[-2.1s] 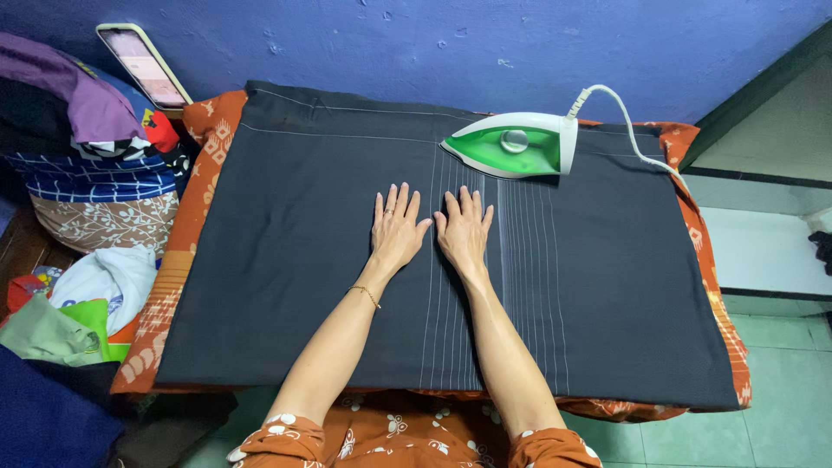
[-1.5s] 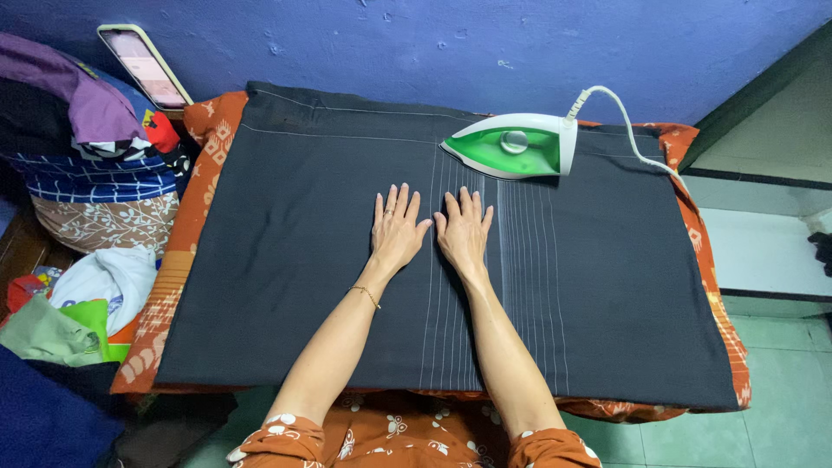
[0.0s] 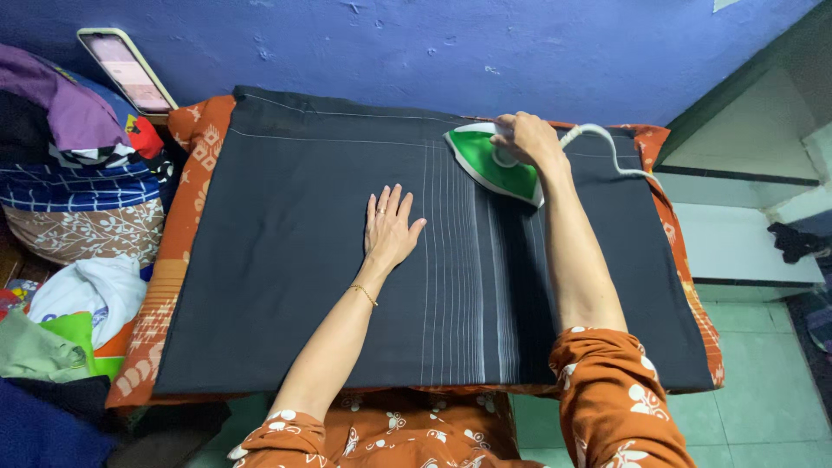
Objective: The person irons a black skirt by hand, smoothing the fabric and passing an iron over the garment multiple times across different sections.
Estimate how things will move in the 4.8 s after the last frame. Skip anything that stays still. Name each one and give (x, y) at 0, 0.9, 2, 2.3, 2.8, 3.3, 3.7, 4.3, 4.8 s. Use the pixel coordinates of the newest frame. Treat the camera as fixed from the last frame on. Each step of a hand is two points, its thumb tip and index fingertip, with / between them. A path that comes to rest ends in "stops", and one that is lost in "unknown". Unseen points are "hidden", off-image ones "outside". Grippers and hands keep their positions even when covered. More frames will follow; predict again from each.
black skirt: (68, 400) (68, 400) (68, 400) (68, 400) (68, 400) (68, 400) (68, 400) (44, 430) (17, 450)
navy blue garment: (42, 432) (42, 432) (42, 432) (42, 432) (42, 432) (42, 432) (32, 420) outside outside
left hand: (423, 221)/(407, 194) (418, 221)/(402, 194) (290, 234)/(267, 209) (244, 268)/(215, 245) (189, 339)/(150, 323) (99, 439)/outside (79, 424)/(54, 451) outside outside
right hand: (493, 139)/(499, 121) (496, 152)/(516, 145) (447, 166)/(452, 139) (328, 251)/(330, 214) (217, 321)/(200, 278) (135, 394)/(108, 372) (118, 378)/(128, 349) (106, 361)/(124, 344) (89, 408)/(99, 400)

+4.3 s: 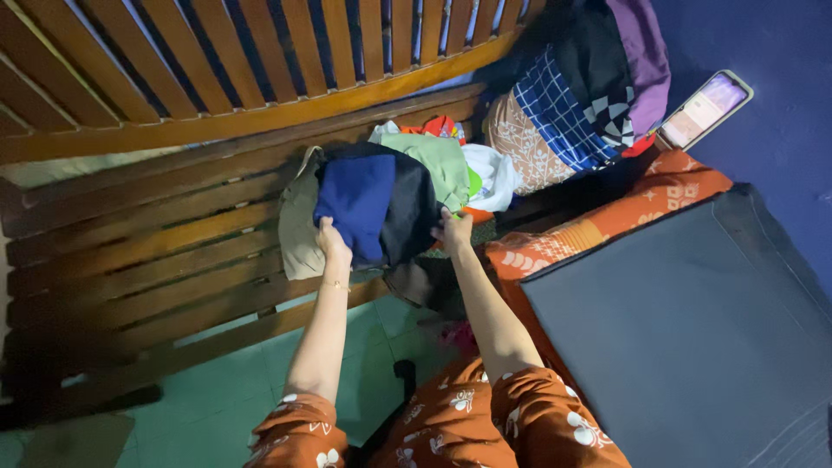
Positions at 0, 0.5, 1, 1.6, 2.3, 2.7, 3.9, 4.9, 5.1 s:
black skirt: (411, 208) (400, 203) (449, 219) (467, 297) (567, 353) outside outside outside outside
navy blue garment: (356, 202) (349, 212) (342, 200) (308, 222) stops
left hand: (325, 204)/(333, 209) (336, 215)/(328, 212) (338, 200)/(303, 210) (378, 186)/(390, 182) (505, 199)/(534, 201) (715, 351)/(743, 392) (650, 413)/(612, 389) (654, 323)/(650, 327) (654, 292)/(643, 293)
right hand: (440, 205)/(451, 206) (408, 214)/(410, 214) (531, 173)/(494, 168) (562, 280)/(522, 269) (599, 331)/(557, 316) outside/(687, 457) (704, 458)/outside outside outside

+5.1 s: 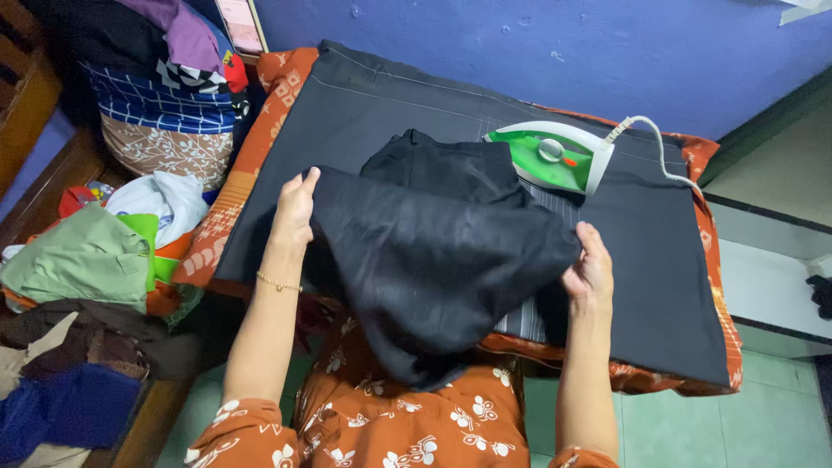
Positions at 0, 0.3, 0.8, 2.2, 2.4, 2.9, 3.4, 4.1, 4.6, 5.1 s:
green and white iron: (553, 157) (553, 157) (553, 157) (556, 156) (578, 175) (611, 184) stops
black skirt: (435, 254) (424, 253) (428, 244) (440, 244) (433, 235) (417, 226) (414, 189) (422, 201) (426, 201) (438, 203)
left hand: (318, 171)/(326, 175) (341, 227)/(312, 226) (374, 280)/(341, 286) (388, 152)/(381, 138) (364, 129)/(356, 119) (346, 135)/(347, 113) (348, 91)/(359, 57) (370, 115)/(392, 77) (363, 134)/(344, 94) (334, 219)/(344, 216)
right hand: (578, 225)/(577, 227) (552, 261)/(555, 264) (502, 284)/(495, 266) (568, 126)/(568, 120) (595, 142)/(596, 141) (472, 150)/(497, 130) (496, 99)/(512, 88) (517, 122)/(514, 114) (535, 186)/(546, 176) (545, 259)/(553, 263)

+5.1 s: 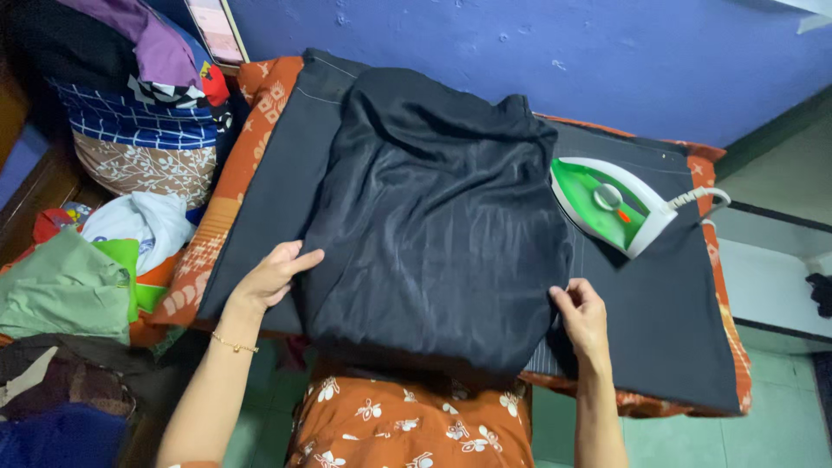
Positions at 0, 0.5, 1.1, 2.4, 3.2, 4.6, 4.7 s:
black skirt: (435, 231) (443, 225) (455, 264) (441, 249) (455, 262) (447, 255) (446, 253)
left hand: (323, 257)/(334, 248) (320, 272)/(333, 254) (300, 268)/(301, 268) (398, 104)/(423, 77) (362, 181)/(345, 147) (380, 125)/(365, 137) (383, 116)/(372, 113)
right hand: (551, 287)/(560, 290) (590, 313)/(599, 300) (655, 312)/(660, 307) (542, 150)/(550, 144) (550, 249)/(560, 222) (561, 155)/(578, 140) (557, 143)/(580, 130)

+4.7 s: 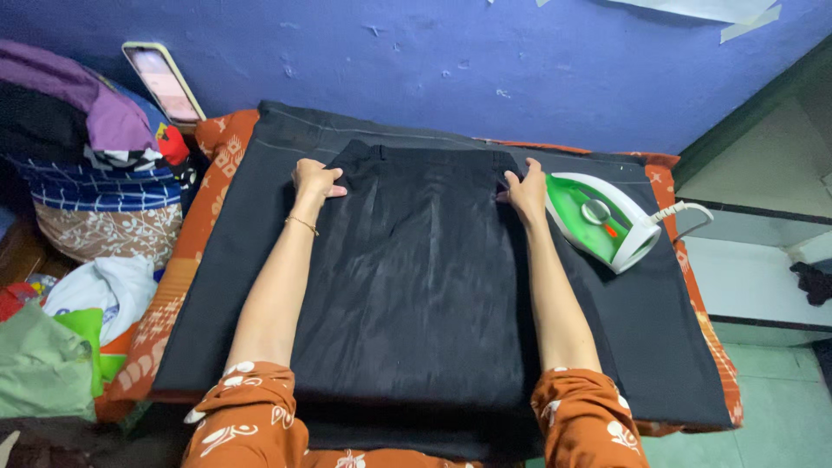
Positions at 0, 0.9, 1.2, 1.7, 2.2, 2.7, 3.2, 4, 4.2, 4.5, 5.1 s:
green and white iron: (601, 220) (597, 214) (597, 215) (492, 302) (457, 224) (485, 225) (538, 309) (497, 214) (467, 233) (414, 242) (383, 195)
left hand: (338, 170)/(328, 168) (390, 245)/(383, 207) (386, 234)/(377, 203) (369, 231)/(353, 198) (351, 221)/(329, 190) (351, 220)/(329, 189) (351, 221)/(331, 191) (351, 221)/(330, 191) (351, 221)/(330, 191) (331, 217)/(307, 188) (296, 209)/(285, 210)
right hand: (508, 174)/(528, 159) (580, 190)/(610, 190) (594, 184)/(620, 185) (474, 275)/(499, 265) (440, 201)/(472, 196) (468, 195)/(493, 194) (514, 274)/(550, 281) (477, 202)/(505, 189) (452, 224)/(479, 208) (401, 231)/(429, 215) (373, 175)/(396, 166)

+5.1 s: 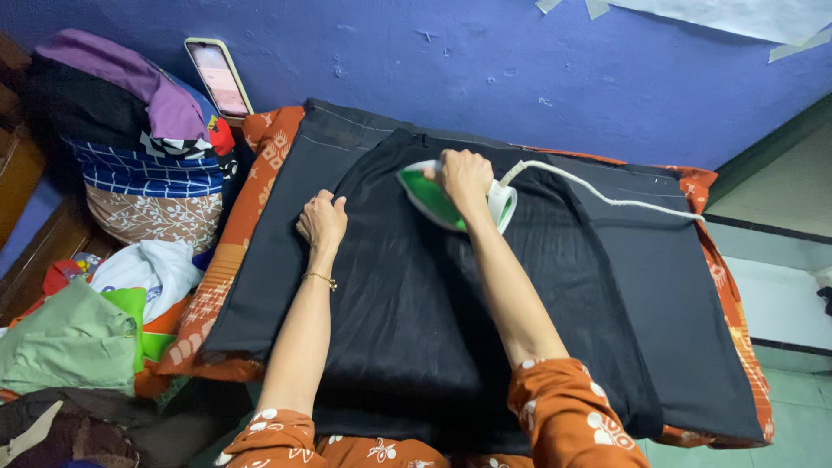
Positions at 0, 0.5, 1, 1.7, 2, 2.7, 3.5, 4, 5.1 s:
green and white iron: (452, 196) (428, 209) (432, 198) (496, 226) (509, 197) (551, 247) (543, 284) (500, 315) (439, 246)
left hand: (343, 200)/(331, 200) (343, 199)/(332, 197) (341, 202)/(349, 191) (390, 213)/(383, 190) (410, 228)/(403, 196) (393, 224)/(370, 187) (386, 220)/(367, 205) (353, 211)/(327, 207) (342, 195)/(334, 187)
right hand: (425, 172)/(448, 165) (393, 189)/(421, 184) (400, 171)/(425, 170) (470, 198)/(500, 198) (484, 165)/(512, 169) (524, 216)/(555, 221) (510, 258)/(537, 251) (466, 296)/(498, 285) (406, 225)/(435, 222)

